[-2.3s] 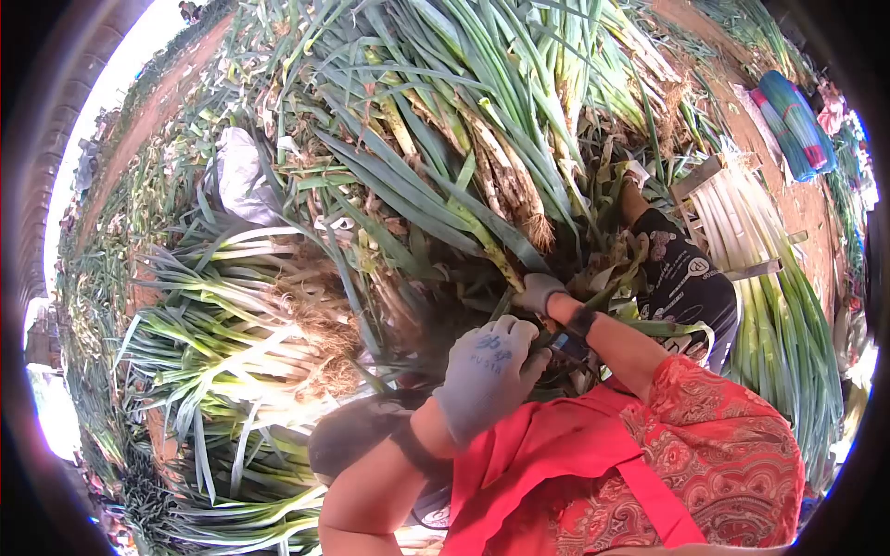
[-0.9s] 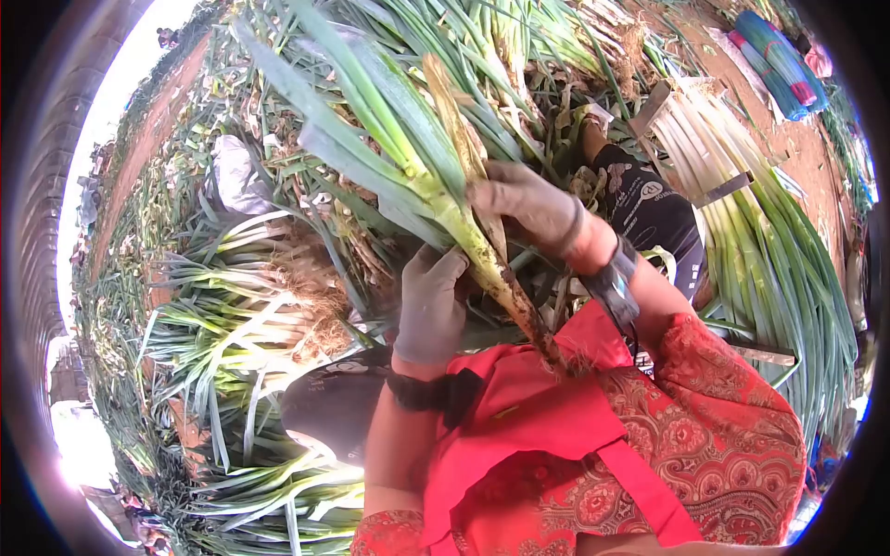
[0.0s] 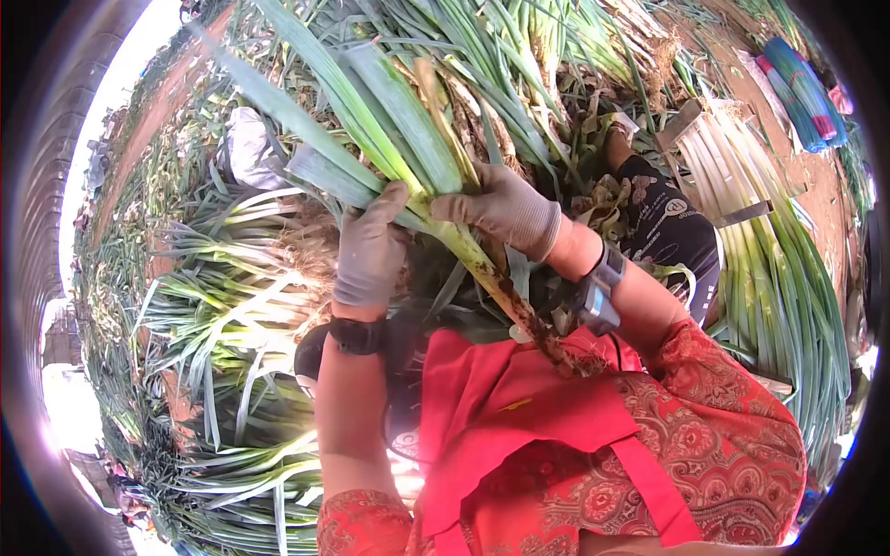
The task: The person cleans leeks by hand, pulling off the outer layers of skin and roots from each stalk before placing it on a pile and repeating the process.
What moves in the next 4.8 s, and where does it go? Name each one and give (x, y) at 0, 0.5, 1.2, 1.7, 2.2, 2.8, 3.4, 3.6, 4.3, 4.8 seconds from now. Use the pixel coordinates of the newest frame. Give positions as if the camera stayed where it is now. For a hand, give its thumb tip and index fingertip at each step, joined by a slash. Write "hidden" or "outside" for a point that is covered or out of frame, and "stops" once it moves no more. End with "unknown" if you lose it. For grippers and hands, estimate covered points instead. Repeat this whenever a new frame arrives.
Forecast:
thick leek with a straight white stalk: (424, 208) (420, 215) (431, 234) (425, 261) (435, 251) (443, 270) (479, 251) (469, 225) (457, 214) (463, 224)
left hand: (416, 215)/(406, 185) (402, 212)/(404, 199) (394, 218)/(408, 189) (383, 248)/(419, 219) (390, 229)/(416, 228) (377, 232)/(433, 243) (438, 219)/(440, 198) (425, 197)/(437, 180) (428, 199)/(439, 191) (412, 201)/(421, 185)
right hand: (432, 207)/(423, 194) (568, 234)/(559, 247) (472, 245)/(469, 247) (469, 269)/(465, 277) (484, 295)/(488, 283) (466, 296)/(462, 299) (511, 347)/(515, 339) (518, 247)/(513, 235) (613, 301)/(615, 289) (509, 248)/(505, 247)

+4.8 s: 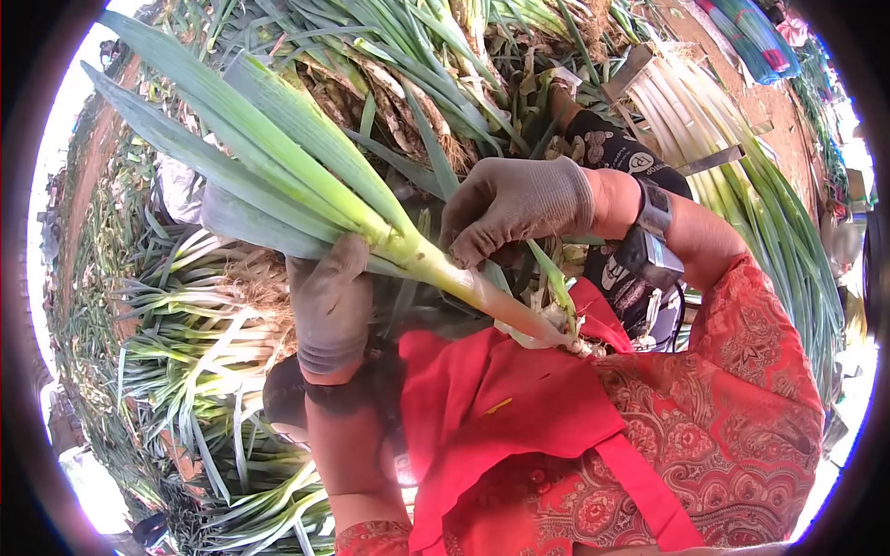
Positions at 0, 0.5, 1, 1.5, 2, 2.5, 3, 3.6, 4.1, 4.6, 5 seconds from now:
thick leek with a straight white stalk: (396, 243) (403, 241) (406, 222) (412, 215) (321, 228) (229, 255) (187, 284) (230, 416) (285, 448) (276, 455) (270, 438)
left hand: (330, 230)/(341, 203) (359, 236)/(336, 198) (370, 229)/(354, 196) (381, 213)/(407, 188) (267, 178)/(307, 188) (168, 212)/(191, 211) (125, 302)/(140, 295) (217, 437)/(192, 408) (290, 466)/(263, 451) (273, 459)/(248, 451) (256, 453)/(234, 434)
right hand: (457, 264)/(453, 259) (564, 258)/(563, 250) (508, 295)/(523, 274) (538, 283)/(528, 259) (477, 320)/(477, 327) (587, 335)/(567, 335) (608, 275)/(603, 266) (381, 306)/(363, 287) (354, 358)/(337, 336) (446, 148)/(470, 153) (429, 255)/(423, 221)

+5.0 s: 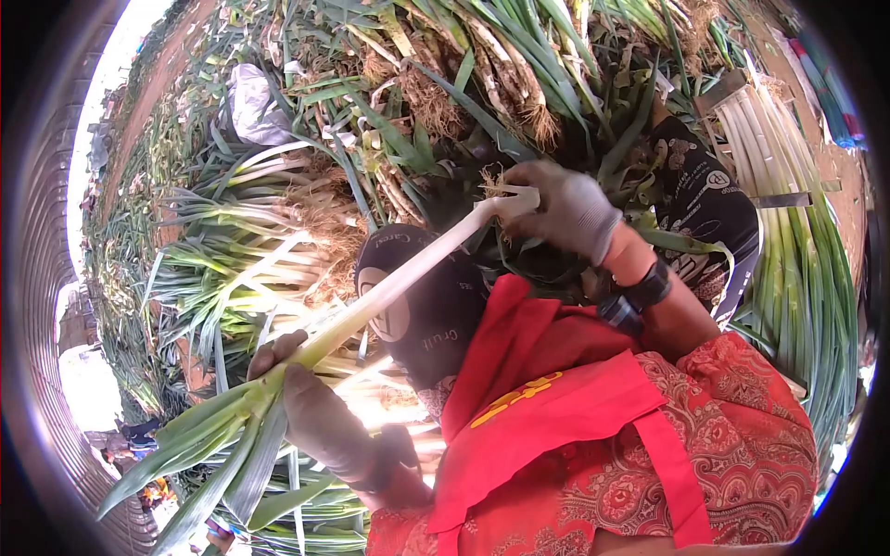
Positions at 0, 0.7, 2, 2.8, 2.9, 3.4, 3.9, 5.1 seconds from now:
thick leek with a straight white stalk: (309, 356) (274, 334) (244, 288) (322, 223) (327, 220) (335, 216) (325, 217) (324, 238)
slender leek with a curved white stalk: hidden hidden (430, 38) (373, 185) (375, 177) (369, 185) (369, 171) (439, 51)
left hand: (289, 369)/(270, 345) (210, 363)/(213, 287) (239, 301)/(255, 256) (365, 201)/(339, 176) (378, 204)/(362, 179) (377, 199)/(370, 180) (364, 191)/(338, 163) (348, 206)/(335, 182)
right hand: (513, 210)/(514, 177) (454, 273)/(434, 237) (476, 90)/(489, 80) (502, 279)/(512, 243) (486, 259)/(487, 213) (471, 206)/(484, 188) (514, 227)/(489, 197) (556, 140)/(537, 168)

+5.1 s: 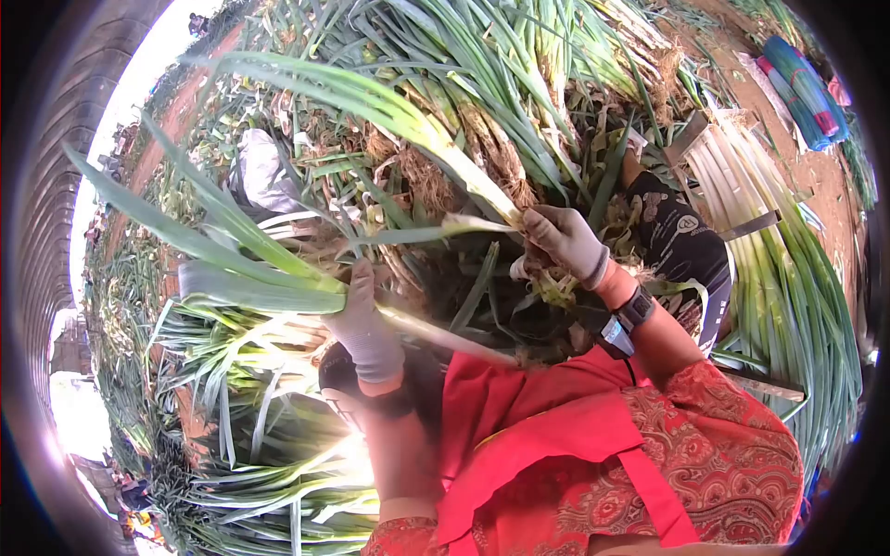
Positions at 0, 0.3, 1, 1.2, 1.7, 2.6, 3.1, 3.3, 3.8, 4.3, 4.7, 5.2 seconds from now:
thick leek with a straight white stalk: (341, 297) (351, 283) (368, 283) (358, 280) (382, 283) (365, 294) (356, 306) (352, 309) (356, 294) (269, 254) (254, 262) (276, 254)
slender leek with a curved white stalk: (434, 142) (393, 251) (412, 254) (402, 255) (413, 264) (399, 271) (376, 288) (372, 291) (356, 258) (287, 225) (254, 235) (269, 227)
left hand: (361, 272)/(350, 252) (376, 263)/(373, 246) (408, 260)/(384, 240) (389, 258)/(362, 236) (403, 249)/(384, 225) (381, 262)/(366, 235) (352, 271)/(350, 245) (340, 276)/(338, 253) (358, 251)/(351, 221) (236, 213)/(242, 204) (225, 231)/(226, 216) (273, 238)/(275, 202)
right hand: (529, 213)/(517, 237) (511, 262)/(515, 271) (442, 227)/(457, 230) (465, 255)/(459, 276) (476, 301)/(472, 269) (490, 223)/(473, 226) (562, 287)/(563, 285) (595, 308)/(600, 306) (513, 299)/(518, 287) (615, 320)/(613, 308) (527, 264)/(530, 250) (368, 231)/(367, 227)

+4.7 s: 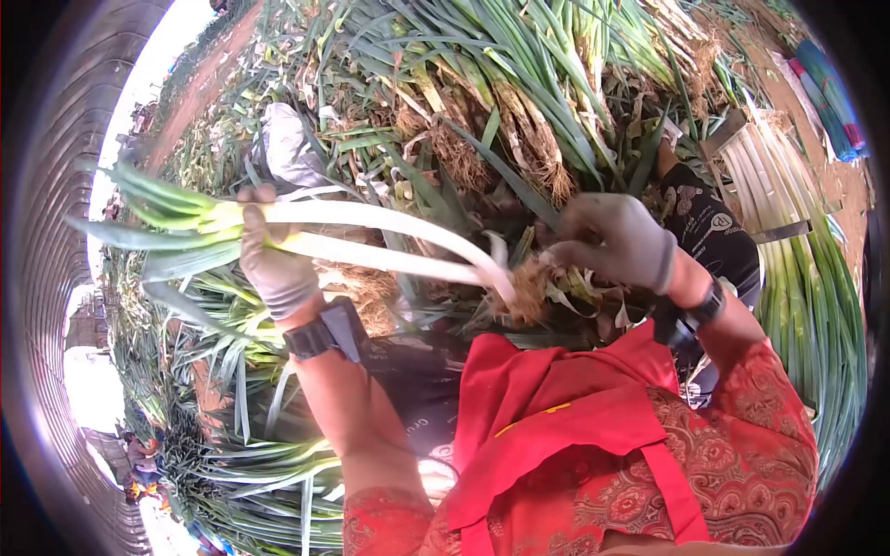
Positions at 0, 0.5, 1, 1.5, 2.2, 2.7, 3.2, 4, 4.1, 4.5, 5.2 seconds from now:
thick leek with a straight white stalk: (278, 242) (302, 234) (298, 241) (314, 248) (311, 259) (311, 263) (312, 269) (324, 281) (319, 278) (308, 267) (290, 257)
slender leek with a curved white stalk: (278, 213) (296, 205) (292, 215) (315, 220) (305, 230) (305, 236) (301, 249) (312, 259) (307, 257) (302, 240) (285, 232)
left hand: (247, 209)/(247, 193) (300, 217)/(302, 178) (279, 220)/(278, 189) (316, 243)/(314, 189) (302, 245)/(293, 206) (304, 254)/(295, 205) (298, 279)/(286, 228) (315, 294)/(305, 248) (303, 289)/(295, 242) (293, 250)/(284, 215) (261, 226)/(263, 197)
right hand: (569, 255)/(573, 239) (406, 212)/(404, 207) (554, 245)/(549, 237) (431, 267)/(429, 253) (455, 231)/(439, 244) (438, 277)/(434, 270) (437, 286)/(435, 280) (438, 315)/(431, 322) (444, 294)/(436, 303) (479, 248)/(466, 243) (529, 250)/(521, 263)

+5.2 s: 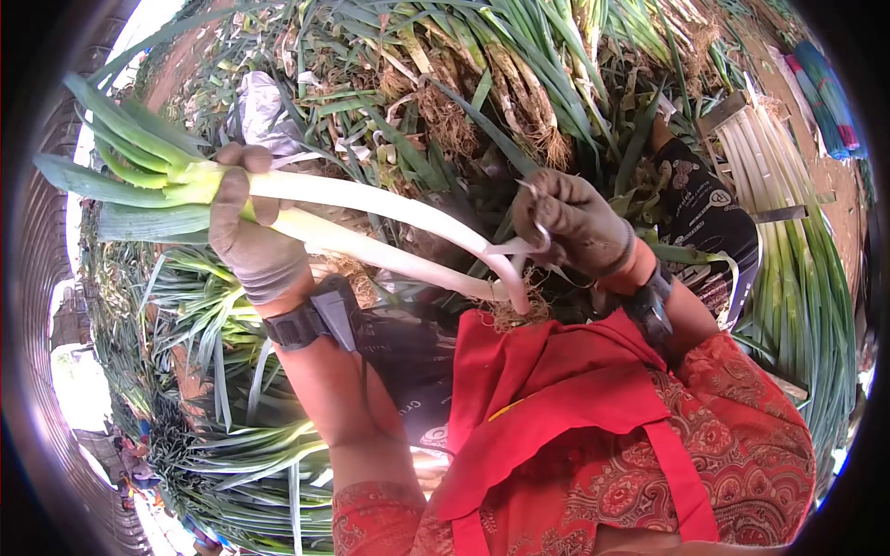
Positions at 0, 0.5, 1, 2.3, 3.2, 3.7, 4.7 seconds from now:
thick leek with a straight white stalk: (264, 217) (248, 223) (187, 261) hidden hidden hidden hidden
slender leek with a curved white stalk: (257, 183) (255, 187) (194, 236) hidden hidden hidden hidden
large leek with broad fanned leaves: hidden hidden hidden (401, 41) (491, 115) (454, 34) (473, 82)
left hand: (231, 180)/(234, 148) (192, 183)/(207, 168) (174, 239)/(180, 224) (293, 311)/(294, 306) (285, 194)/(304, 204) (486, 63)/(509, 79) (469, 48)/(521, 80)
right hand: (544, 207)/(533, 222) (560, 236)/(547, 198) (589, 255)/(595, 257) (433, 63)/(444, 67) (541, 193)/(540, 174) (574, 205)/(599, 150) (612, 291)/(584, 295)

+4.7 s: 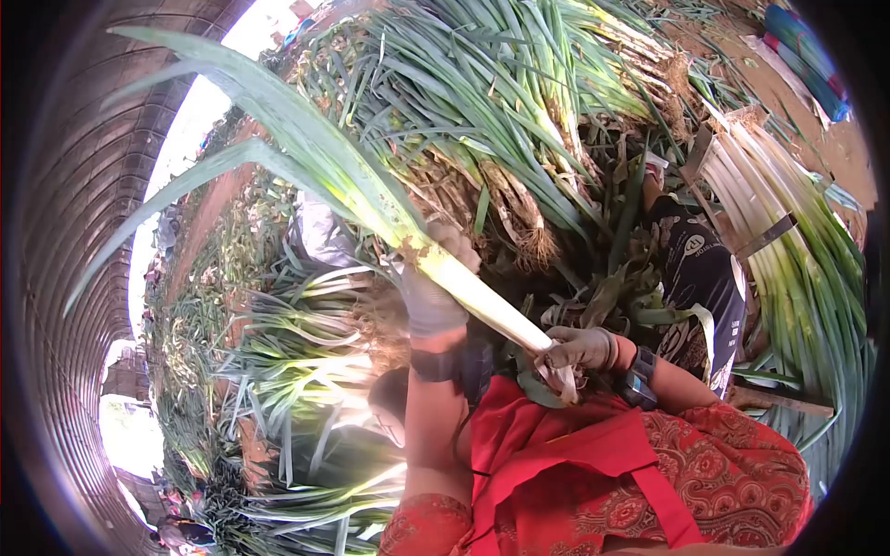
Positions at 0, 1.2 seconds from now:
large leek with broad fanned leaves: (414, 247) (408, 220)
left hand: (404, 230)/(441, 239) (399, 233)/(389, 221)
right hand: (548, 365)/(534, 370) (533, 328)/(526, 310)

